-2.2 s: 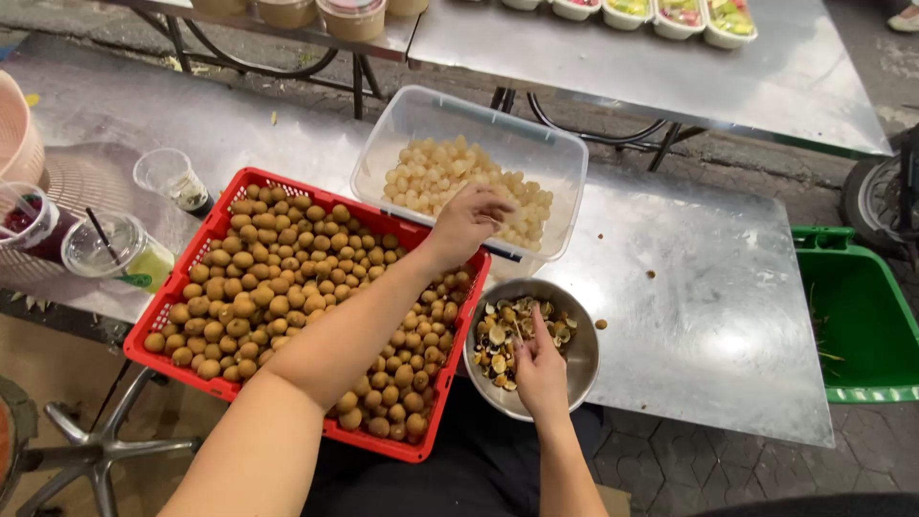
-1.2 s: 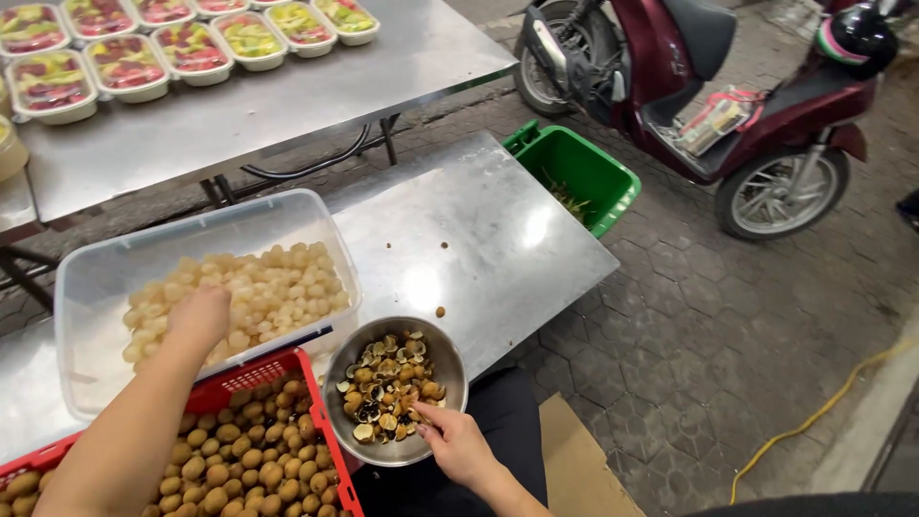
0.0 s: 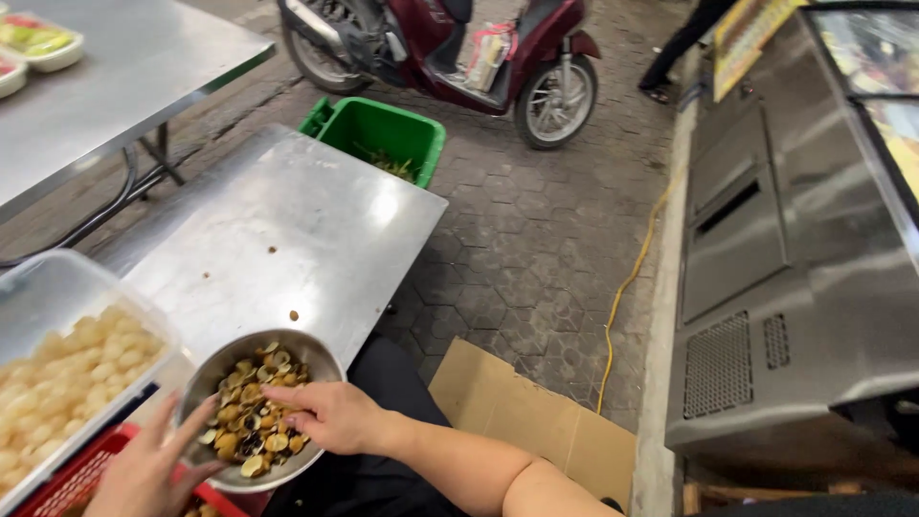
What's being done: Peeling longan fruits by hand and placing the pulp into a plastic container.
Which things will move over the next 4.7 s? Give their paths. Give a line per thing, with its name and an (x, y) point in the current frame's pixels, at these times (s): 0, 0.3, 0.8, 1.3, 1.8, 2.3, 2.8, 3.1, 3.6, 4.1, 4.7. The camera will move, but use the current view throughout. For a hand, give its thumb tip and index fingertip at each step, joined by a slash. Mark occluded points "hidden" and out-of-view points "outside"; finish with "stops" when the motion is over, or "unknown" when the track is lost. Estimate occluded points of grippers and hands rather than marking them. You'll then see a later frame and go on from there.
slim metal pitting tool: hidden hidden hidden (154, 498) outside (224, 475) (195, 485) (203, 483) (192, 490) (175, 512) (207, 477)
longan fruit: hidden hidden hidden (90, 513) outside (138, 505) (151, 490) (156, 497) (150, 495) (156, 509) (187, 512)
left hand: (216, 471)/(209, 406) (127, 419)/(116, 376) (80, 456)/(64, 435) outside/(62, 508) outside outside (153, 509)/(128, 491) (160, 515)/(131, 504) (146, 511)/(138, 488) (150, 509)/(150, 494) (182, 509)/(181, 499)
right hand: (293, 415)/(273, 382) (300, 426)/(281, 404) (294, 435)/(264, 422) (167, 504)/(118, 488) outside/(119, 509) (206, 461)/(177, 439) (206, 491)/(166, 476) (206, 491)/(179, 470) (207, 496)/(170, 476) (184, 511)/(163, 500) (203, 514)/(192, 507)

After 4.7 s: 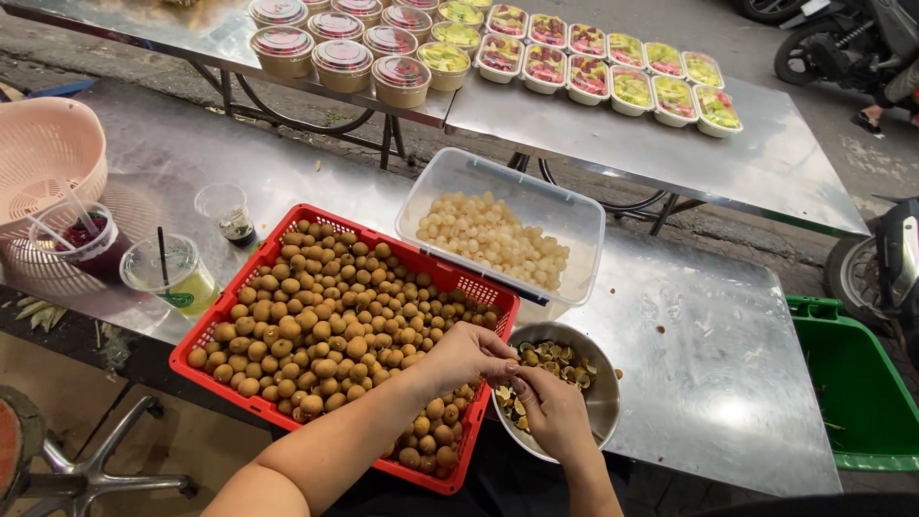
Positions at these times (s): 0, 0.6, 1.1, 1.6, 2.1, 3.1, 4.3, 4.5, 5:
slim metal pitting tool: (534, 370) (539, 374) (530, 369) (577, 374) (536, 371) (487, 360) (552, 378) stops
longan fruit: (511, 368) (518, 342) (524, 349) (508, 295) hidden hidden hidden hidden hidden
longan fruit: hidden hidden hidden hidden hidden (478, 331) (541, 345) (543, 353) (542, 355)
left hand: (513, 363)/(513, 358) (517, 352)/(523, 332) (521, 354)/(524, 335) (512, 298)/(515, 285) (370, 273)/(371, 270) (482, 343)/(484, 316) (529, 347)/(539, 332) (535, 355)/(542, 339) (542, 356)/(542, 348)
right hand: (517, 380)/(515, 370) (541, 382)/(547, 349) (530, 365)/(533, 339) (568, 374)/(579, 349) (531, 376)/(544, 348) (489, 364)/(485, 339) (553, 384)/(572, 349) (547, 378)/(545, 354) (548, 373)/(548, 360)

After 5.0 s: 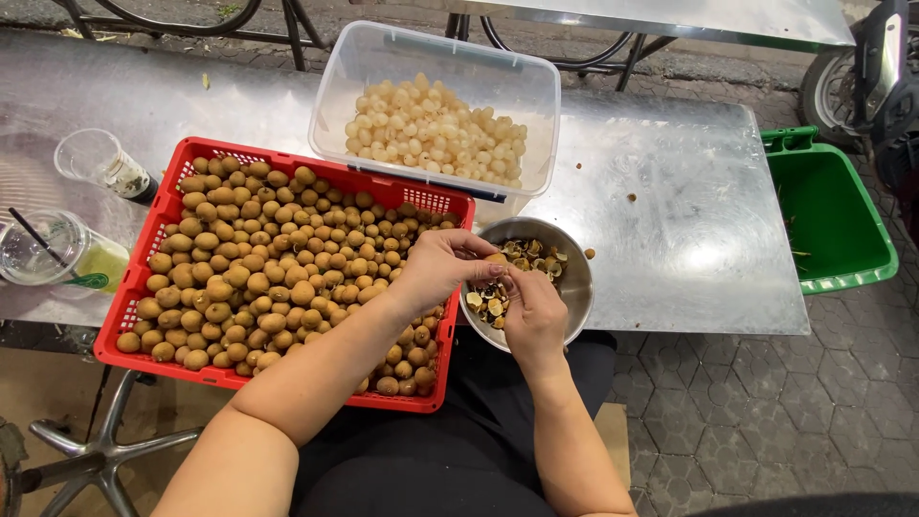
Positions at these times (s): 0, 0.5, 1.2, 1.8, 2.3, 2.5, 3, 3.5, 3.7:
slim metal pitting tool: (510, 280) (512, 277) (508, 270) (512, 277) (515, 289) (522, 294) (504, 280) (505, 284) (514, 290)
left hand: (497, 262)/(498, 253) (489, 250)/(496, 244) (487, 255)/(496, 236) (484, 278)/(493, 207) (487, 280)/(501, 234) (490, 278)/(502, 267) (478, 256)/(488, 250) (482, 257)/(488, 253) (492, 258)/(494, 254)
right hand: (505, 280)/(502, 266) (513, 279)/(510, 275) (509, 283)/(511, 249) (511, 279)/(508, 249) (511, 284)/(506, 256) (518, 280)/(515, 250) (499, 280)/(503, 244) (500, 280)/(500, 247) (511, 271)/(512, 242)

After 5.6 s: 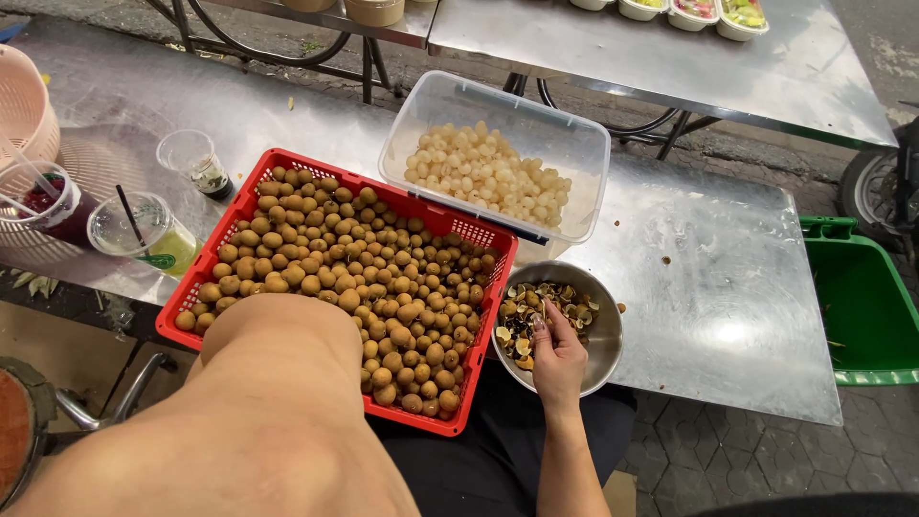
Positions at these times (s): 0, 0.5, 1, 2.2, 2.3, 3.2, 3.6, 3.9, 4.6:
slim metal pitting tool: (546, 323) (540, 327) hidden (490, 318) (494, 320) (540, 346) (557, 335) (533, 326) (535, 325)
longan fruit: hidden hidden hidden (474, 287) (482, 289) (519, 301) (515, 291) (524, 303) (518, 317)
right hand: (536, 322)/(544, 301) (534, 333)/(542, 311) (543, 328)/(556, 306) (491, 322)/(486, 289) (496, 326)/(491, 293) (544, 332)/(538, 299) (555, 337)/(578, 302) (531, 329)/(529, 305) (522, 330)/(525, 319)

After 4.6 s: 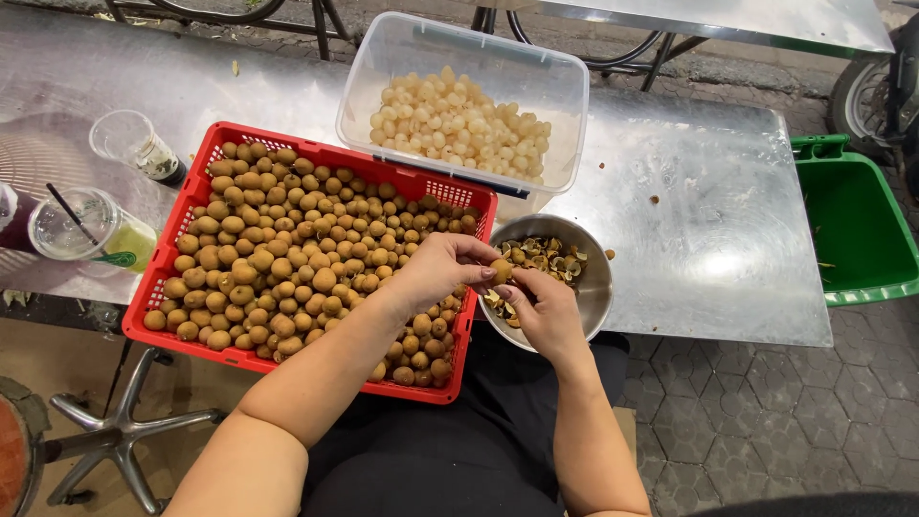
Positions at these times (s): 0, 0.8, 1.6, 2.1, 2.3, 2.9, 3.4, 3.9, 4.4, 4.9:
slim metal pitting tool: (518, 276) (520, 274) (516, 279) (527, 274) (511, 295) (511, 301) (569, 273) (496, 283) (489, 277) (520, 292)
longan fruit: (500, 270) (506, 249) (497, 267) (482, 243) (498, 252) (501, 268) (418, 105) hidden hidden hidden
longan fruit: hidden hidden hidden hidden hidden hidden hidden hidden (474, 251) (505, 250)
left hand: (492, 269)/(500, 258) (497, 258)/(507, 233) (480, 275)/(510, 223) (485, 249)/(487, 231) (487, 257)/(504, 240) (494, 267)/(503, 265) (418, 127)/(425, 103) (382, 206)/(388, 186) (478, 267)/(481, 232) (506, 260)/(505, 230)
right hand: (504, 283)/(506, 271) (521, 282)/(522, 250) (511, 274)/(511, 246) (531, 276)/(546, 239) (507, 280)/(508, 247) (509, 284)/(508, 252) (564, 281)/(579, 252) (491, 284)/(494, 252) (492, 290)/(490, 255) (522, 281)/(523, 247)

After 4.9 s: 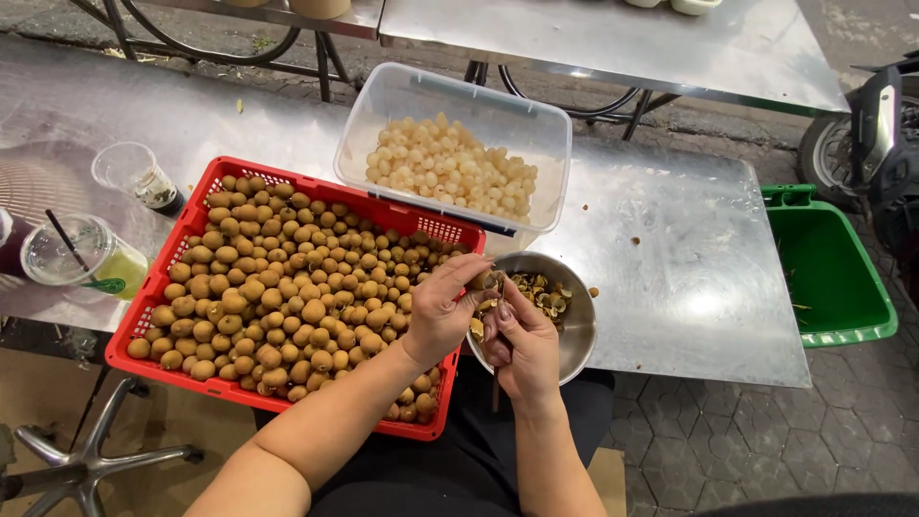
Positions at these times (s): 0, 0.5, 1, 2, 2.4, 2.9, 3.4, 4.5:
slim metal pitting tool: (500, 319) (543, 298) (499, 302) (546, 347) (519, 302) (511, 298) (519, 300) (500, 341)
longan fruit: (485, 279) (486, 284) (487, 274) (497, 306) (483, 275) (499, 279) (506, 280) (496, 294)
left hand: (486, 288)/(485, 260) (484, 293)/(492, 259) (480, 287)/(487, 263) (486, 309)/(495, 294) (478, 284)/(481, 254) (492, 283)/(499, 265) (497, 285)/(503, 262) (485, 296)/(500, 289)
right hand: (502, 308)/(502, 276) (534, 299)/(537, 266) (496, 310)/(494, 281) (499, 326)/(502, 313) (517, 310)/(523, 275) (507, 305)/(511, 273) (516, 305)/(519, 275) (504, 307)/(501, 276)

